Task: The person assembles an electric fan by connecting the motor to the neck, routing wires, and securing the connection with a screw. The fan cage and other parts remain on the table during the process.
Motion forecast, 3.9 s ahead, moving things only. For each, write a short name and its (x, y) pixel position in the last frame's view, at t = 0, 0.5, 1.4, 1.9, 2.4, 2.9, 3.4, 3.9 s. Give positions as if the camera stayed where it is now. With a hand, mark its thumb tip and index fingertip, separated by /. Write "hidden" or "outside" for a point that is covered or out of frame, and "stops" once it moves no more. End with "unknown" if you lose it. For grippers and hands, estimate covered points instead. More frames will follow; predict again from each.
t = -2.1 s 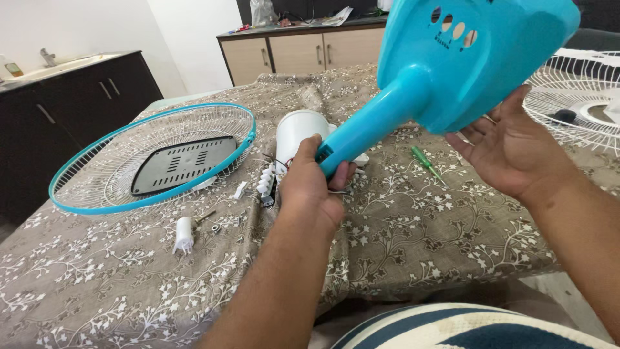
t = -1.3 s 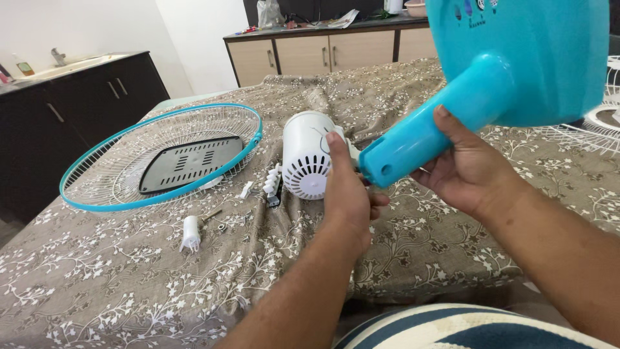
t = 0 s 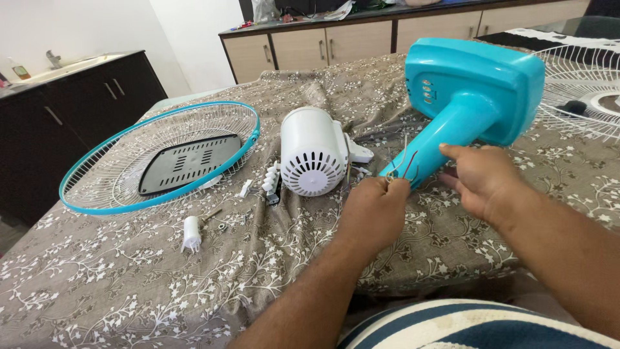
bundle of colored motor wires: (397, 169) (405, 171) (406, 176) (400, 176) (397, 168) (404, 172) (410, 174) (412, 171)
left hand: (401, 181)/(398, 202) (408, 189)/(407, 197) (404, 185)/(391, 168) (405, 183)/(401, 175) (399, 170)/(397, 179) (408, 180)/(402, 188) stops
right hand: (443, 145)/(449, 142) (403, 182)/(386, 174) (412, 166)/(408, 171) (417, 163)/(409, 168) (409, 180)/(392, 177) (406, 163)/(409, 175) (414, 166)/(410, 173) (420, 159)/(416, 165)

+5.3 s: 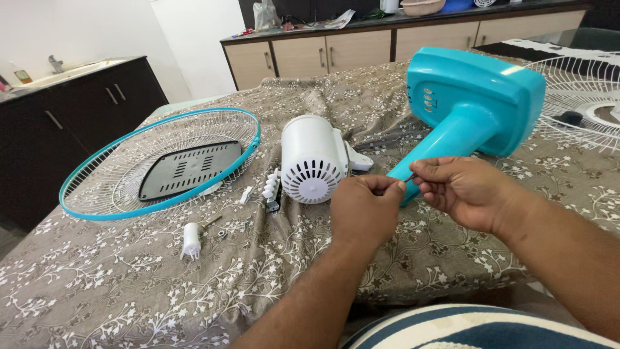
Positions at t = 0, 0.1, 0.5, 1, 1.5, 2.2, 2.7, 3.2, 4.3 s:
turquoise fan base with neck: (467, 115) (467, 115) (467, 115) (464, 114) (460, 110) (470, 87) (474, 94) (467, 102) (470, 108)
bundle of colored motor wires: (409, 178) (410, 179) (407, 183) (379, 176) (384, 168) (383, 107) (397, 128) (400, 152) (394, 162)
left hand: (402, 184)/(399, 189) (403, 186)/(399, 191) (401, 186)/(400, 193) (374, 178)/(374, 182) (375, 175)/(375, 180) (377, 116)/(373, 122) (392, 131)/(389, 135) (398, 155)/(385, 155) (395, 169)/(387, 174)
right hand: (421, 165)/(415, 170) (422, 164)/(417, 171) (414, 175)/(409, 179) (442, 148)/(455, 150) (425, 138)/(428, 143) (447, 81)/(439, 99) (440, 93)/(433, 112) (430, 110)/(424, 125) (420, 123)/(415, 134)

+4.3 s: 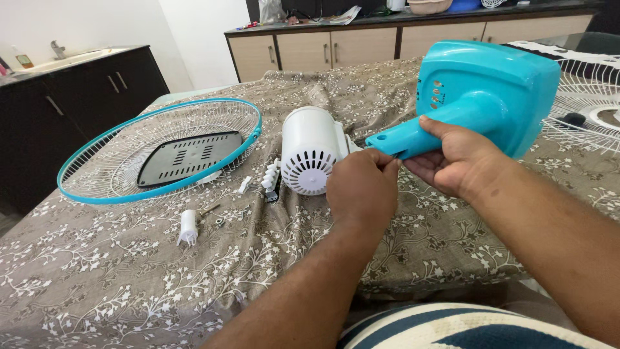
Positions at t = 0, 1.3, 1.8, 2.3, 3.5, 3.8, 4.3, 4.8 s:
turquoise fan base with neck: (477, 105) (490, 112) (493, 115) (495, 117) (492, 118) (497, 118) (495, 119) (502, 118)
bundle of colored motor wires: (397, 157) (393, 154) (389, 165) (388, 158) (380, 159) (386, 155) (386, 155) (395, 148)
left hand: (398, 164)/(389, 169) (385, 181)/(391, 151) (397, 176)/(383, 148) (383, 168)/(389, 157) (388, 157)/(370, 166) (397, 160)/(381, 166) (399, 160)/(381, 164) (374, 163)/(390, 148)

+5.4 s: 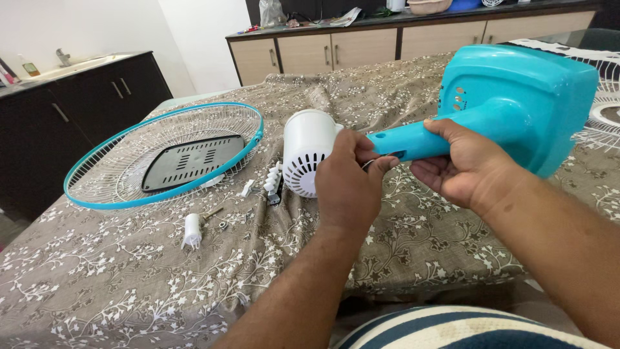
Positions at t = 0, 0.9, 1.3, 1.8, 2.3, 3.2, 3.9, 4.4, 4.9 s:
turquoise fan base with neck: (499, 116) (510, 98) (491, 88) (453, 61) (433, 66) (434, 66) (442, 71) (450, 74) (453, 77)
bundle of colored motor wires: (376, 160) (388, 133) (391, 126) (381, 128) (386, 128) (383, 137) (393, 130) (395, 135) (395, 141)
left hand: (395, 160)/(367, 151) (391, 137)/(378, 119) (395, 123)/(389, 121) (395, 122)/(390, 130) (386, 130)/(384, 142) (397, 125)/(388, 136) (387, 139)/(378, 157) (393, 147)/(392, 148) (390, 142)/(360, 150)
right hand: (430, 122)/(423, 134) (446, 97)/(440, 112) (440, 86)/(432, 108) (431, 77)/(399, 87) (415, 93)/(403, 102) (413, 101)/(397, 108) (416, 111)/(407, 120) (420, 106)/(407, 110) (419, 120)/(416, 121)

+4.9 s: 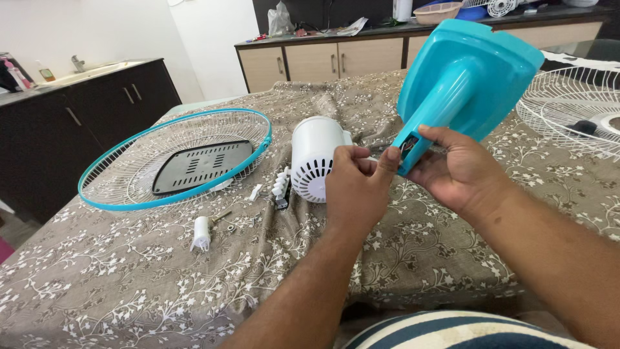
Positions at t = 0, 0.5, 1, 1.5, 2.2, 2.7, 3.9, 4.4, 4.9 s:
turquoise fan base with neck: (460, 87) (471, 87) (493, 84) (505, 78) (503, 77) (502, 74) (464, 83) (403, 103) (398, 96)
bundle of colored motor wires: (403, 148) (409, 164) (420, 162) (418, 155) (415, 159) (414, 165) (423, 178) (405, 174) (405, 174)
left hand: (398, 150)/(368, 157) (407, 177)/(400, 189) (408, 168)/(409, 188) (403, 159)/(394, 179) (413, 165)/(402, 183) (414, 177)/(405, 177) (424, 205)/(407, 196) (392, 137)/(407, 162) (399, 123)/(405, 141)
right hand: (426, 129)/(423, 130) (434, 137)/(424, 128) (446, 136)/(438, 126) (440, 134)/(445, 114) (431, 146)/(442, 118) (444, 140)/(448, 114) (447, 137)/(435, 128) (404, 159)/(400, 141) (440, 160)/(447, 147)

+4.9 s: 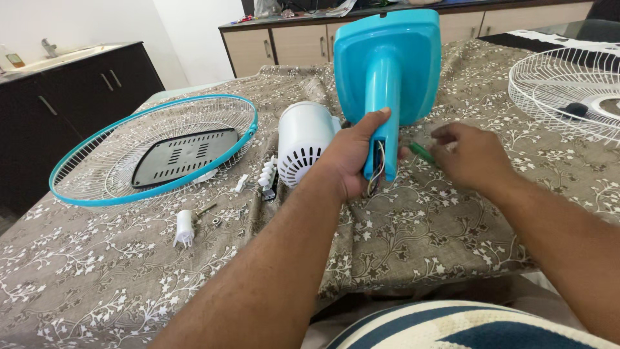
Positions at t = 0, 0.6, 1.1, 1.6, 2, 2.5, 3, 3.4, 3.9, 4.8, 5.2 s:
turquoise fan base with neck: (386, 80) (371, 65) (363, 70) (368, 74) (364, 76) (367, 77) (365, 77) (369, 77) (366, 77) (368, 80) (373, 82)
green-handled screwdriver: (426, 157) (470, 116) (431, 138) (430, 146) (441, 149) (441, 146) (442, 148) (424, 150) (430, 152) (455, 155) (435, 156)
left hand: (386, 109)/(393, 128) (391, 99)/(384, 118) (384, 94)/(381, 114) (389, 98)/(393, 118) (386, 97)/(390, 117) (389, 97)/(393, 118) (387, 97)/(392, 119) (390, 99)/(398, 119) (390, 97)/(396, 118) (392, 105)/(392, 123) (399, 107)/(399, 126)
right hand: (429, 147)/(436, 134) (463, 122)/(458, 126) (456, 131)/(432, 140) (418, 145)/(406, 142) (430, 145)/(413, 147) (426, 142)/(414, 141) (430, 144)/(414, 145) (411, 148)/(401, 143) (420, 151)/(411, 147) (449, 151)/(433, 154) (423, 153)/(415, 150)

